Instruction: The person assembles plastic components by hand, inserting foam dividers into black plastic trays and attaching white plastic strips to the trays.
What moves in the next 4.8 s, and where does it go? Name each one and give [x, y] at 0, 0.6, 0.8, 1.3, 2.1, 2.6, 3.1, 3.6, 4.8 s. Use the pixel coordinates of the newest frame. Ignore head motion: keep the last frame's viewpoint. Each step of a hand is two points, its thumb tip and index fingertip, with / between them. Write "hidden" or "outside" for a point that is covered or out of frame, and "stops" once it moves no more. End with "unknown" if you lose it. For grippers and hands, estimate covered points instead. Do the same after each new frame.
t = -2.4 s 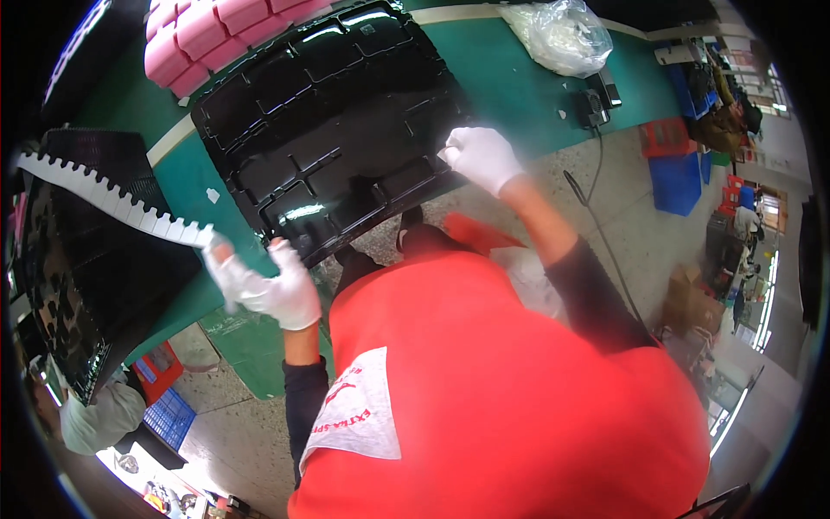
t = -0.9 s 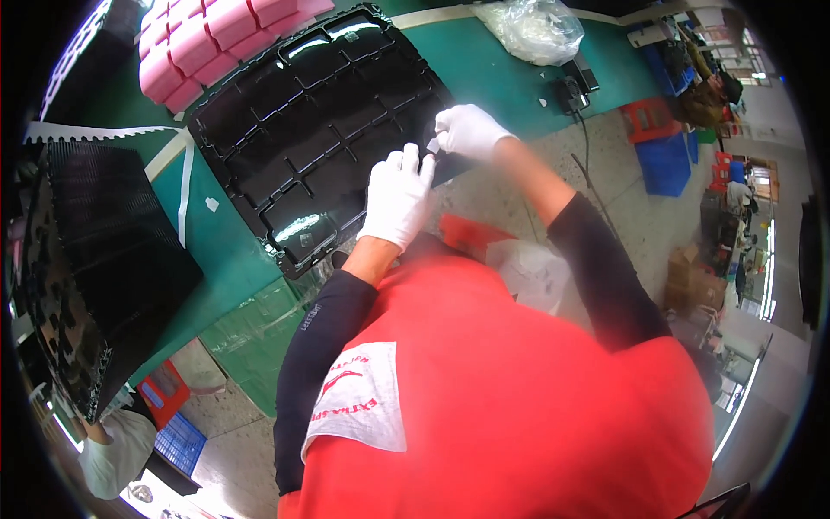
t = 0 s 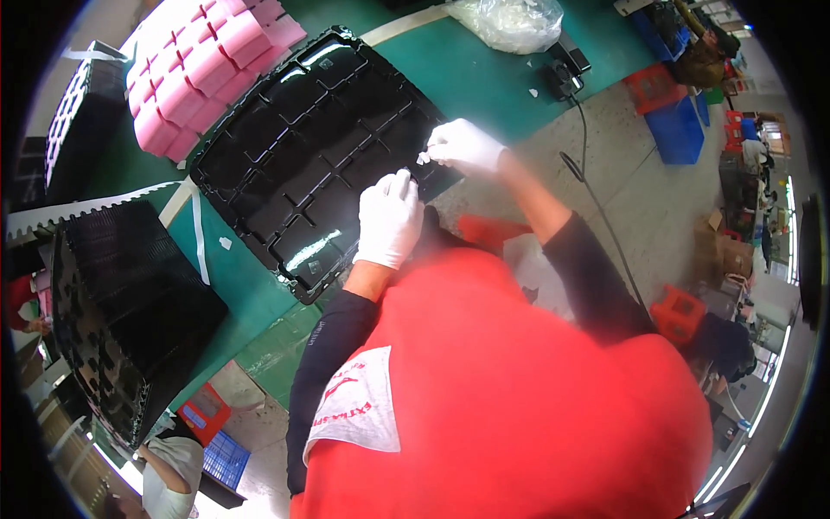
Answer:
left hand: [418, 200]/[414, 186] [414, 167]/[409, 165] [410, 164]/[403, 162] [411, 167]/[402, 162] [409, 171]/[405, 167] [406, 165]/[399, 166] [408, 167]/[400, 171] [404, 160]/[402, 158] [443, 132]/[436, 135]
right hand: [434, 156]/[437, 159] [437, 151]/[440, 157] [437, 150]/[444, 158] [439, 149]/[444, 157] [437, 148]/[442, 156] [438, 148]/[442, 156] [436, 147]/[437, 155] [437, 147]/[440, 154] [444, 130]/[435, 127]

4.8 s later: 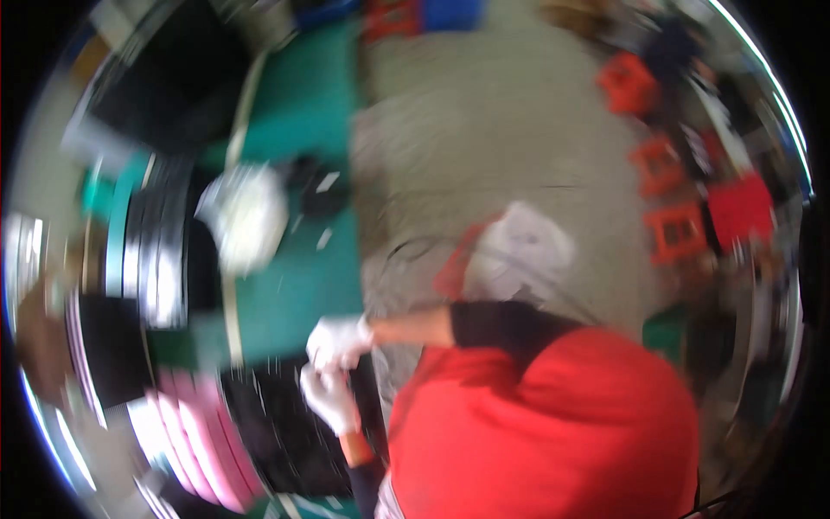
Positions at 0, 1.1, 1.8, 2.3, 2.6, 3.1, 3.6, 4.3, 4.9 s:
left hand: [326, 367]/[326, 371] [331, 265]/[324, 260] [299, 264]/[297, 265] [301, 275]/[294, 276] [284, 279]/[274, 267] [267, 302]/[269, 296] [274, 309]/[273, 306] [276, 311]/[273, 312] [261, 336]/[262, 340]
right hand: [323, 370]/[319, 371] [314, 248]/[312, 260] [305, 256]/[306, 262] [295, 268]/[297, 277] [284, 274]/[281, 279] [277, 296]/[267, 297] [280, 299]/[276, 300] [272, 301]/[263, 297] [260, 327]/[255, 324]

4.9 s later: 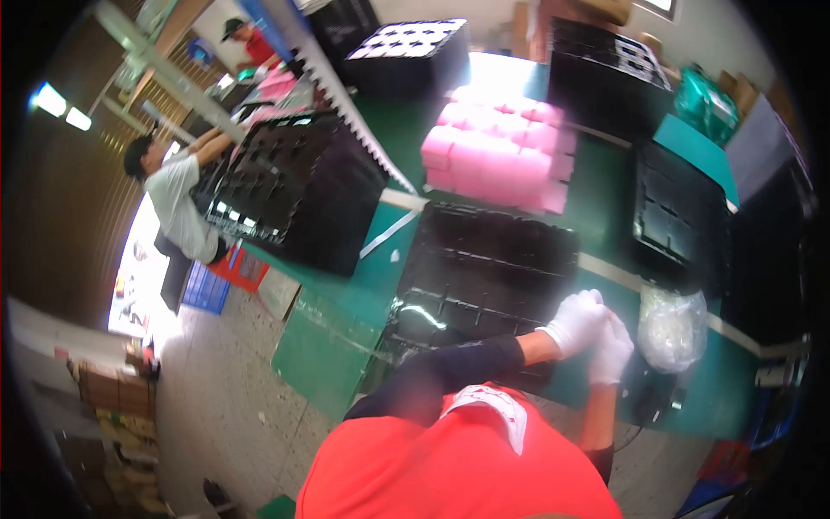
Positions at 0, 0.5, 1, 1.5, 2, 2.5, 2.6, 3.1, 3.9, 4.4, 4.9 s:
left hand: [602, 319]/[598, 317] [587, 315]/[589, 311] [595, 334]/[599, 328] [582, 333]/[581, 339] [579, 332]/[578, 329] [569, 334]/[575, 331] [571, 334]/[575, 333] [584, 338]/[579, 347] [598, 336]/[600, 329] [602, 320]/[600, 322] [616, 316]/[620, 293]
right hand: [606, 317]/[608, 309] [640, 318]/[643, 309] [695, 328]/[698, 321] [710, 312]/[711, 314] [722, 302]/[725, 295] [721, 312]/[725, 300] [706, 314]/[709, 310] [713, 312]/[714, 305] [623, 321]/[616, 304] [657, 298]/[618, 272] [625, 300]/[602, 277]

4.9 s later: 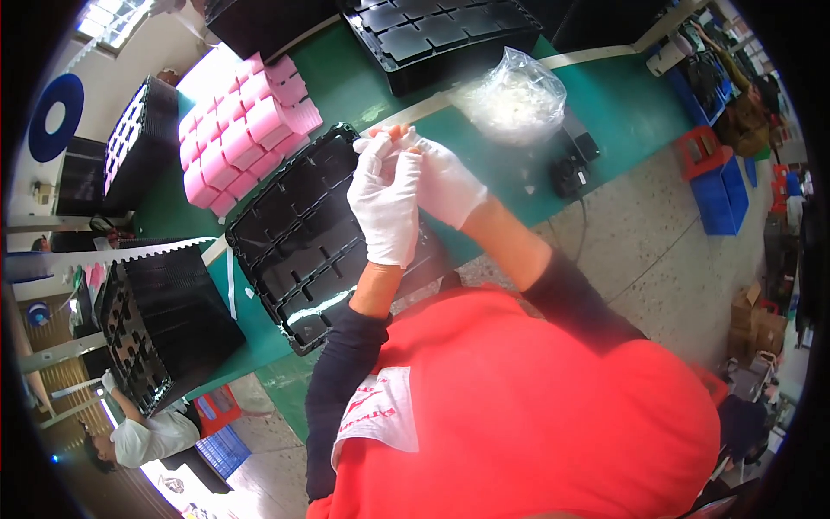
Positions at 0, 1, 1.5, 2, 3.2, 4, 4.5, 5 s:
left hand: [409, 152]/[394, 130] [495, 194]/[494, 170] [496, 176]/[494, 166] [491, 177]/[498, 173] [492, 200]/[493, 195] [516, 116]/[533, 102] [520, 96]/[514, 86] [572, 177]/[574, 159]
right hand: [410, 129]/[373, 135] [443, 105]/[451, 93] [454, 104]/[479, 86] [475, 105]/[496, 92] [421, 126]/[437, 103] [558, 43]/[551, 43] [563, 43]/[554, 37] [565, 55]/[546, 59]

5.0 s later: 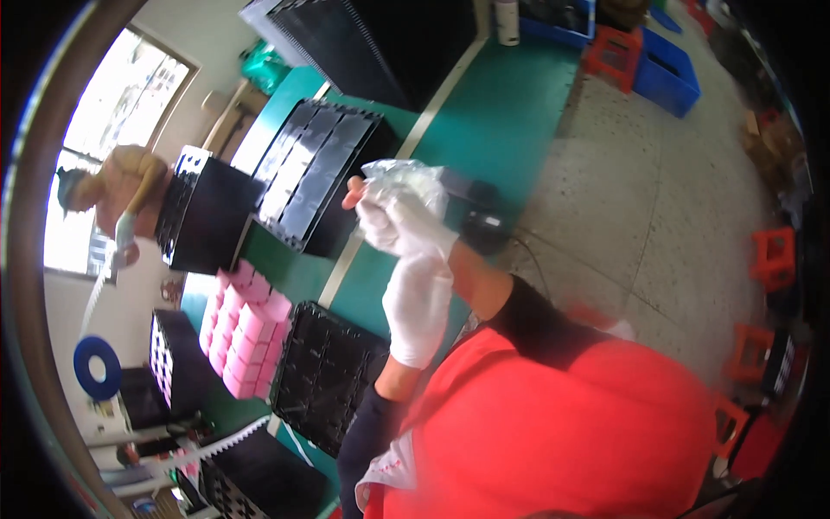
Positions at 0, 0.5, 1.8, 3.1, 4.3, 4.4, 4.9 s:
clear plastic bag of white pieces: [411, 186] [411, 186] [403, 203] stops
left hand: [438, 275]/[428, 261] [367, 231]/[353, 221] [383, 211]/[381, 213] [329, 198]/[317, 203] [336, 227]/[279, 237] [341, 231]/[295, 232] [261, 247]/[267, 227]
right hand: [358, 185]/[350, 200] [361, 201]/[351, 209] [417, 187]/[411, 186] [349, 229]/[347, 211] [329, 276]/[329, 278] [330, 290]/[330, 293] [328, 290]/[325, 280]

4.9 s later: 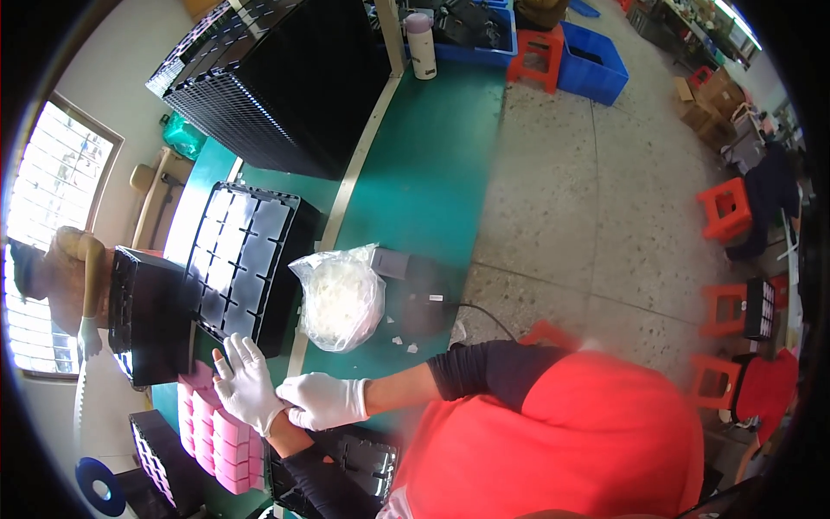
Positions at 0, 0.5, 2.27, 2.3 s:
left hand: [214, 371]/[214, 347] [232, 379]/[239, 352] [326, 510]/[344, 509] [325, 508]/[342, 506]
right hand: [292, 411]/[286, 400] [324, 424]/[325, 421] [352, 407]/[356, 394] [351, 405]/[356, 392]

